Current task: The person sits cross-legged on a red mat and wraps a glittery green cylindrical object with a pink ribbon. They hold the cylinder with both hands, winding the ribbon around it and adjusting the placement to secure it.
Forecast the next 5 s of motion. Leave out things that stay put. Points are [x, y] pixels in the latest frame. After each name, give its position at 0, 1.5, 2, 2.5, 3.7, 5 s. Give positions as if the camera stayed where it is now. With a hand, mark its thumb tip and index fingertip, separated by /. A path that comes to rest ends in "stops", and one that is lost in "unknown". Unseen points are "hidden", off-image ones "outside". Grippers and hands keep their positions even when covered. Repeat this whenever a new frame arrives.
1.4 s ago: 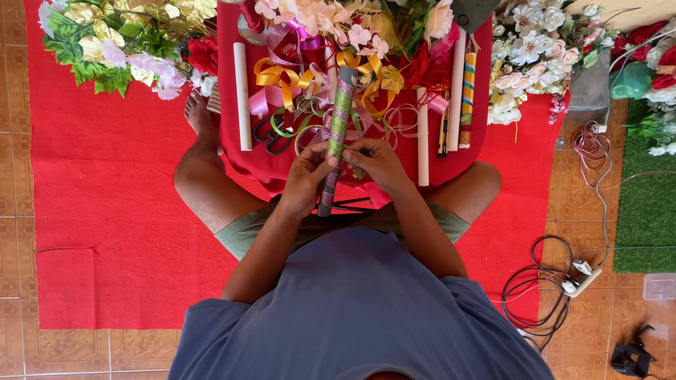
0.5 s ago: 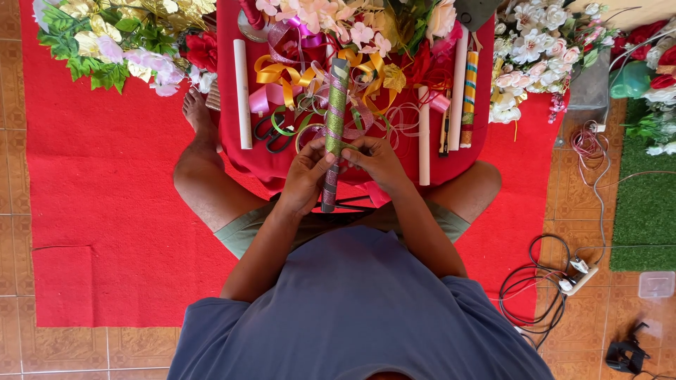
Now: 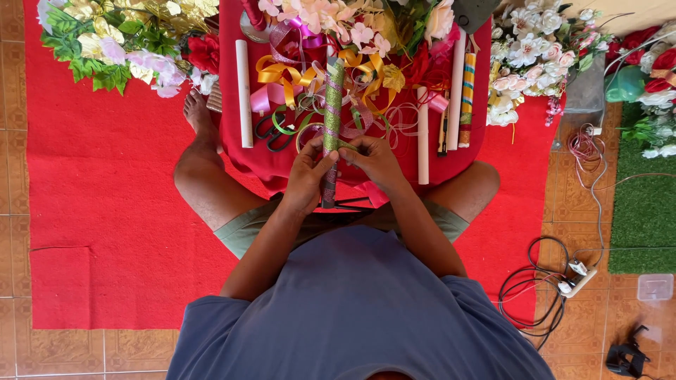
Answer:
tube wrapped in green and pink glitter ribbon: [332, 131] [325, 127] [322, 123] [323, 123] [317, 126] [286, 134]
left hand: [334, 154]/[331, 138] [329, 152]/[331, 140] [327, 151]/[327, 138] [324, 150]/[332, 137] [321, 157]/[322, 140] [316, 148]/[309, 129]
right hand: [340, 152]/[344, 154] [337, 151]/[338, 153] [342, 148]/[342, 149] [337, 147]/[339, 147] [349, 149]/[349, 151] [363, 145]/[334, 162]

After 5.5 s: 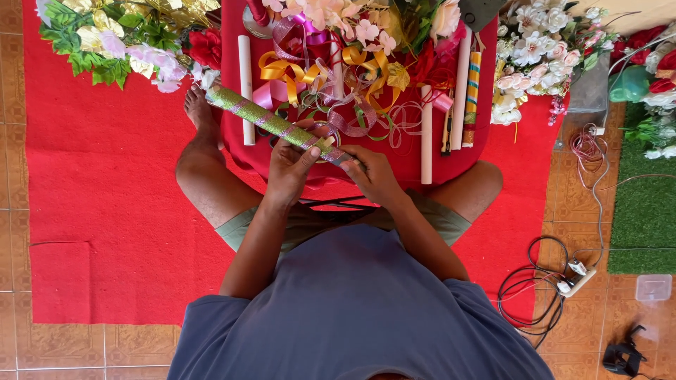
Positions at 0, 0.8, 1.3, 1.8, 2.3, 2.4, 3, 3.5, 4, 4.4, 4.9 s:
tube wrapped in green and pink glitter ribbon: [283, 129] [281, 128] [279, 133] [279, 135] [283, 129] [289, 125] [335, 121] [332, 129] [315, 128] [305, 128] [303, 133]
left hand: [319, 148]/[312, 120] [321, 152]/[310, 118] [325, 157]/[311, 122] [326, 152]/[312, 131] [323, 149]/[312, 127] [322, 148]/[319, 127] [357, 170]/[351, 138] [361, 175]/[368, 152] [348, 166]/[345, 140] [343, 164]/[339, 134] [342, 169]/[338, 140]
right hand: [344, 162]/[335, 150] [346, 160]/[342, 176] [343, 171]/[336, 165] [336, 172]/[337, 156] [341, 168]/[337, 167] [352, 164]/[345, 180] [379, 169]/[356, 186] [379, 173]/[356, 192] [368, 168]/[349, 186] [358, 173]/[346, 172] [352, 176]/[349, 165]

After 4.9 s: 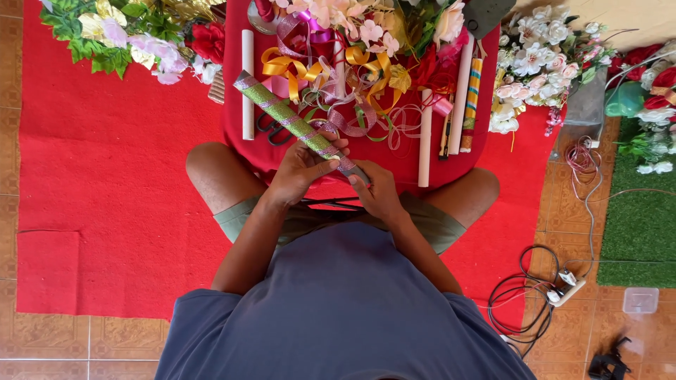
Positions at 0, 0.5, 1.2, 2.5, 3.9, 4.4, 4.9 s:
tube wrapped in green and pink glitter ribbon: [302, 129] [304, 195] [315, 202] [309, 136] [317, 136] [302, 140] [288, 141]
left hand: [340, 167]/[337, 137] [338, 167]/[342, 160] [345, 180]/[352, 155] [350, 179]/[350, 148] [346, 176]/[346, 149] [334, 173]/[331, 153] [323, 161]/[319, 141]
right hand: [349, 175]/[346, 164] [349, 174]/[350, 167] [357, 177]/[359, 167] [349, 179]/[353, 168] [346, 168]/[340, 161] [333, 169]/[329, 163] [334, 177]/[328, 162]

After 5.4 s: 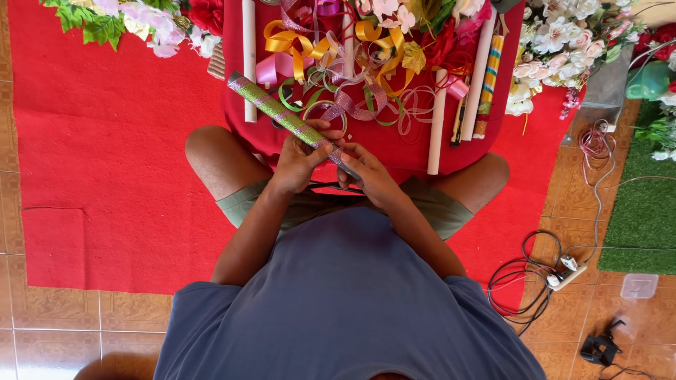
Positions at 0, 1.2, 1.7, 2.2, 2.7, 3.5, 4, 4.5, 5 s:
tube wrapped in green and pink glitter ribbon: [294, 125] [399, 137] [288, 119] [259, 124] [269, 135] [277, 151] [281, 144] [284, 141] [236, 128]
left hand: [334, 149]/[327, 125] [404, 174]/[399, 148] [328, 148]/[319, 127] [305, 140]/[290, 122] [319, 161]/[305, 136] [333, 176]/[316, 150] [333, 172]/[319, 147] [338, 177]/[327, 151] [296, 150]/[276, 127]
right hand: [344, 157]/[337, 149] [393, 184]/[404, 156] [358, 144]/[356, 134] [350, 138]/[352, 134] [351, 137]/[356, 135] [350, 139]/[354, 139] [361, 142]/[362, 144] [343, 176]/[344, 168] [355, 155]/[353, 145]

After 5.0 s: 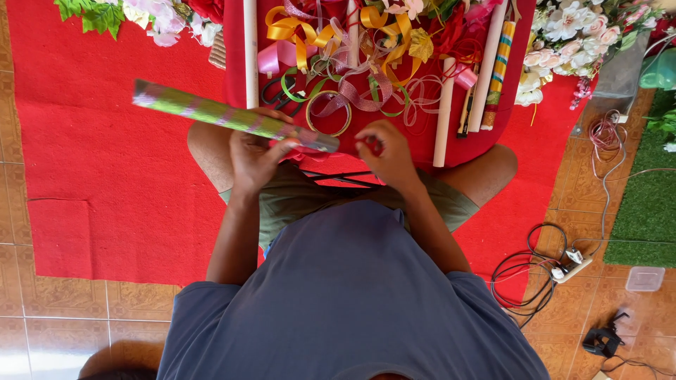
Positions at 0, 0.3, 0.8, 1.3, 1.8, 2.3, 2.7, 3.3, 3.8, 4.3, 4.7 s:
tube wrapped in green and pink glitter ribbon: [237, 119] [223, 118] [238, 121] [240, 121] [242, 123] [263, 128] [282, 130] stops
left hand: [298, 142]/[278, 118] [287, 136]/[264, 116] [295, 140]/[275, 119] [297, 140]/[277, 119] [299, 142]/[278, 120] [322, 158]/[306, 133] [340, 166]/[327, 140] stops
right hand: [358, 147]/[357, 137] [335, 149]/[331, 138] [335, 153]/[331, 139] [330, 150]/[330, 140] [331, 149]/[329, 140] [353, 130]/[353, 130] [342, 155]/[341, 150] [342, 154]/[342, 148] [341, 152]/[342, 148] [339, 156]/[345, 146] [352, 154]/[350, 139]

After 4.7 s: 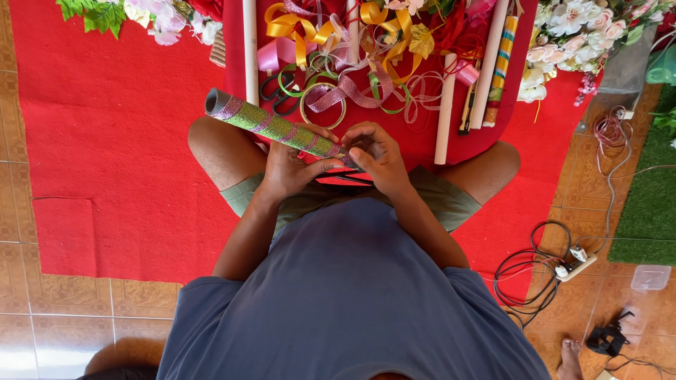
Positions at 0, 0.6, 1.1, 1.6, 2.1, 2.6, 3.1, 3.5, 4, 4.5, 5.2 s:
tube wrapped in green and pink glitter ribbon: [281, 130] [285, 133] [291, 136] [297, 133] [284, 118] [312, 84] [314, 87] [310, 90] [328, 84] [311, 94] [314, 108]
left hand: [338, 163]/[325, 138] [343, 167]/[329, 142] [345, 171]/[336, 149] [348, 172]/[339, 149] [336, 155]/[328, 128] [350, 138]/[340, 106] [352, 130]/[343, 106] [348, 131]/[339, 108] [352, 134]/[348, 110] [342, 128]/[336, 109] [312, 109]/[311, 94]
right hand: [351, 151]/[349, 135] [340, 159]/[341, 137] [341, 161]/[337, 137] [345, 160]/[338, 143] [354, 158]/[338, 148] [365, 150]/[352, 135] [363, 147]/[352, 132] [361, 149]/[350, 134] [376, 147]/[357, 149] [365, 147]/[356, 160] [350, 164]/[333, 169]

